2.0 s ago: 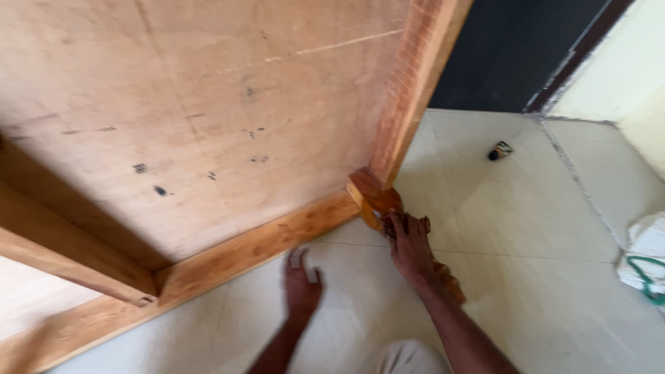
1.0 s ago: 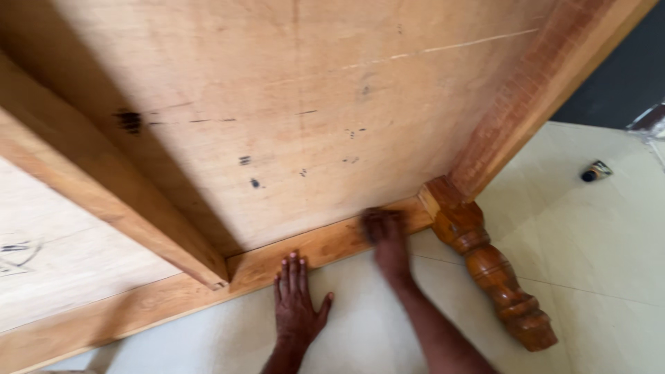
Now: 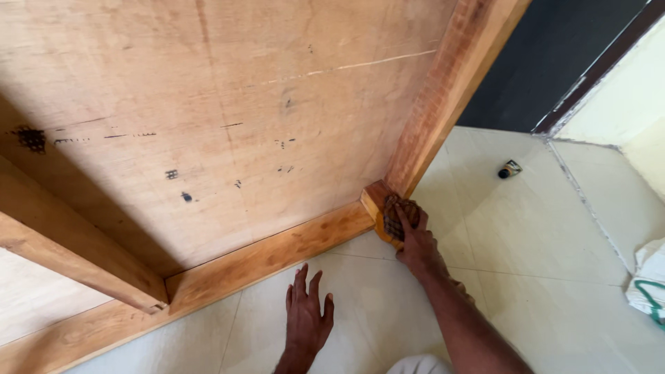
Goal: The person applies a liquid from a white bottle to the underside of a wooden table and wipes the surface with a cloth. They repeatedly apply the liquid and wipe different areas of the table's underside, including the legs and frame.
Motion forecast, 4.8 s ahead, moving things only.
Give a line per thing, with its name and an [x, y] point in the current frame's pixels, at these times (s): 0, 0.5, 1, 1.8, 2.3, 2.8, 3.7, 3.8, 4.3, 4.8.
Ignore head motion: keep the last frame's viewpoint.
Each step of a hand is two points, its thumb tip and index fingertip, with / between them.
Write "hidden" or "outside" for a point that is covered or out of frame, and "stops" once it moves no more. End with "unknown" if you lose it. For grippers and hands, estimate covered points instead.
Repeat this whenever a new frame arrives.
brown plaid cloth: [400, 216] [403, 228] [400, 223] [296, 244] [311, 206] [341, 108] [88, 64] [50, 113] outside [16, 51]
left hand: [328, 299]/[317, 275] [336, 287]/[325, 264] [323, 284]/[316, 246] [268, 299]/[252, 269] [204, 288]/[185, 263] [164, 263]/[129, 225] [81, 265]/outside [65, 267]/outside outside outside
right hand: [398, 259]/[399, 208] [402, 267]/[404, 219] [392, 232]/[391, 215] [295, 255]/[292, 245] [305, 202]/[316, 195] [324, 90]/[339, 91] [106, 121]/[70, 77] [88, 148]/[30, 121] outside [58, 110]/[6, 58]

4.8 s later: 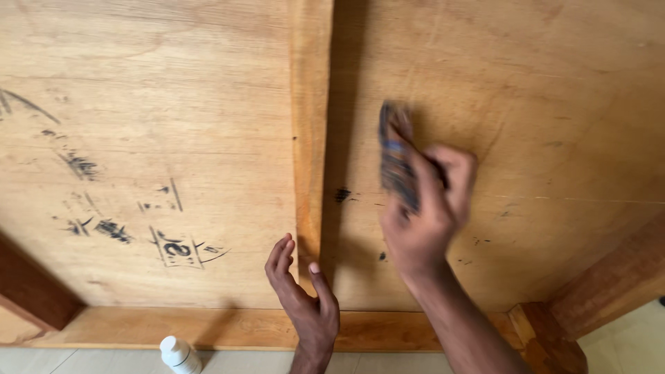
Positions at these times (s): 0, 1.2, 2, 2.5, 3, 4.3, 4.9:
brown plaid cloth: [399, 156] [507, 137] [468, 150] [399, 179] [407, 201] [478, 191] [375, 310]
left hand: [311, 263]/[291, 240] [360, 283]/[362, 250] [361, 281]/[362, 248] [364, 282]/[365, 247] [366, 278]/[366, 243] [361, 276]/[361, 245] [358, 314]/[354, 306]
right hand: [396, 187]/[399, 160] [451, 166]/[479, 128] [433, 182]/[450, 141] [393, 209]/[383, 175] [396, 226]/[392, 195] [443, 218]/[449, 187] [369, 336]/[366, 314]

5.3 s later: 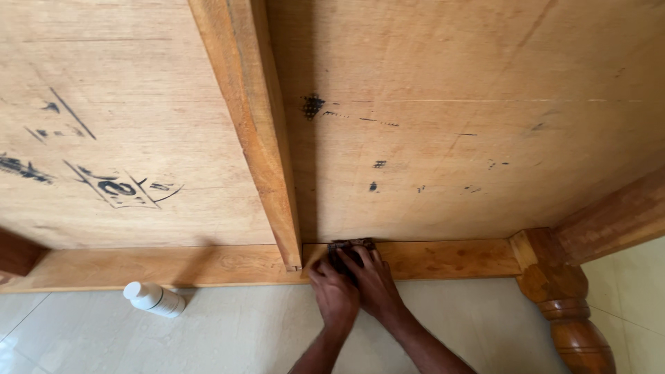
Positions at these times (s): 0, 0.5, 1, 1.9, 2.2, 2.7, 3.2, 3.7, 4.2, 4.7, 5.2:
brown plaid cloth: [351, 255] [331, 259] [330, 274] [336, 269] [328, 255] [398, 258] [384, 260] [384, 264] [385, 267] [382, 266] [354, 268]
left hand: [344, 274]/[326, 255] [321, 314]/[303, 272] [311, 318]/[302, 281] [323, 301]/[312, 274] [330, 301]/[316, 269] [339, 293]/[331, 259] [351, 298]/[336, 256] [348, 303]/[334, 254] [346, 304]/[335, 253] [346, 303]/[334, 254] [335, 316]/[324, 278]
right hand: [349, 281]/[342, 249] [308, 272]/[310, 259] [310, 283]/[303, 269] [315, 281]/[313, 269] [310, 270]/[311, 253] [390, 264]/[379, 244] [381, 269]/[363, 244] [377, 269]/[363, 249] [378, 277]/[363, 253] [374, 274]/[357, 255] [348, 276]/[331, 260]

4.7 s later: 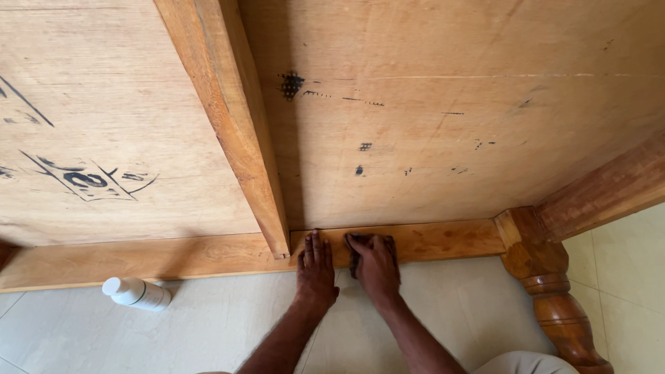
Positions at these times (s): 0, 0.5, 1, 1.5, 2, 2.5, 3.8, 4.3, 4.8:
brown plaid cloth: [371, 251] [343, 255] [315, 242] [311, 264] [316, 262] [357, 264] [383, 248] [394, 257] [403, 262]
left hand: [336, 290]/[323, 242] [326, 303]/[314, 265] [325, 307]/[308, 282] [333, 341]/[321, 304] [334, 315]/[319, 293] [341, 302]/[330, 253] stops
right hand: [363, 259]/[346, 241] [337, 263]/[320, 247] [305, 256]/[298, 247] [293, 290]/[287, 266] [309, 275]/[296, 262] [358, 269]/[340, 250] [382, 256]/[367, 232] [391, 260]/[379, 239] [400, 265]/[388, 243]

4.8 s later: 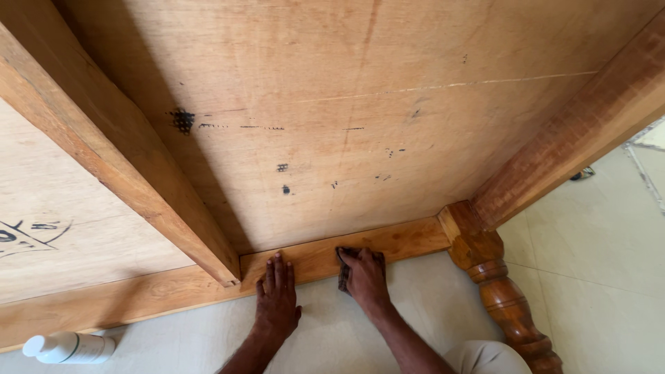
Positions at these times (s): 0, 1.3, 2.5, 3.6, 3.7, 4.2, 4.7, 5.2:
brown plaid cloth: [357, 265] [369, 259] [396, 249] [411, 254] [418, 246] [432, 244] [395, 251] [363, 253]
left hand: [301, 310]/[287, 263] [307, 310]/[304, 266] [308, 311]/[312, 265] [312, 306]/[315, 264] [312, 306]/[315, 264] [314, 311]/[315, 266] [314, 310]/[316, 266] [312, 309]/[305, 264]
right hand: [355, 268]/[341, 248] [366, 264]/[355, 244] [388, 252]/[383, 237] [411, 250]/[404, 234] [415, 243]/[409, 229] [425, 241]/[429, 228] [382, 246]/[383, 245] [354, 260]/[348, 241]

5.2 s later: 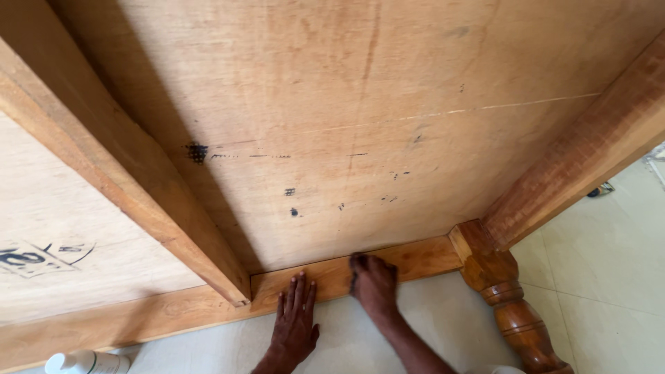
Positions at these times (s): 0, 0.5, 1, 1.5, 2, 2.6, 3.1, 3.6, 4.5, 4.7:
brown plaid cloth: [369, 271] [357, 289] [331, 303] [303, 297] [273, 303] [284, 305] [285, 301] [286, 292] [291, 359] [260, 373]
left hand: [318, 328]/[311, 282] [315, 322]/[293, 285] [306, 330]/[282, 288] [298, 338]/[286, 295] [298, 348]/[283, 311] [300, 347]/[289, 318] [303, 334]/[292, 316] [301, 323]/[275, 293] [300, 342]/[281, 340] [263, 354]/[253, 347]
right hand: [360, 278]/[354, 259] [346, 296]/[337, 273] [327, 313]/[313, 295] [294, 301]/[287, 290] [269, 312]/[255, 305] [277, 323]/[262, 311] [278, 322]/[266, 305] [274, 306]/[266, 290] [286, 360]/[278, 338] outside/[252, 359]

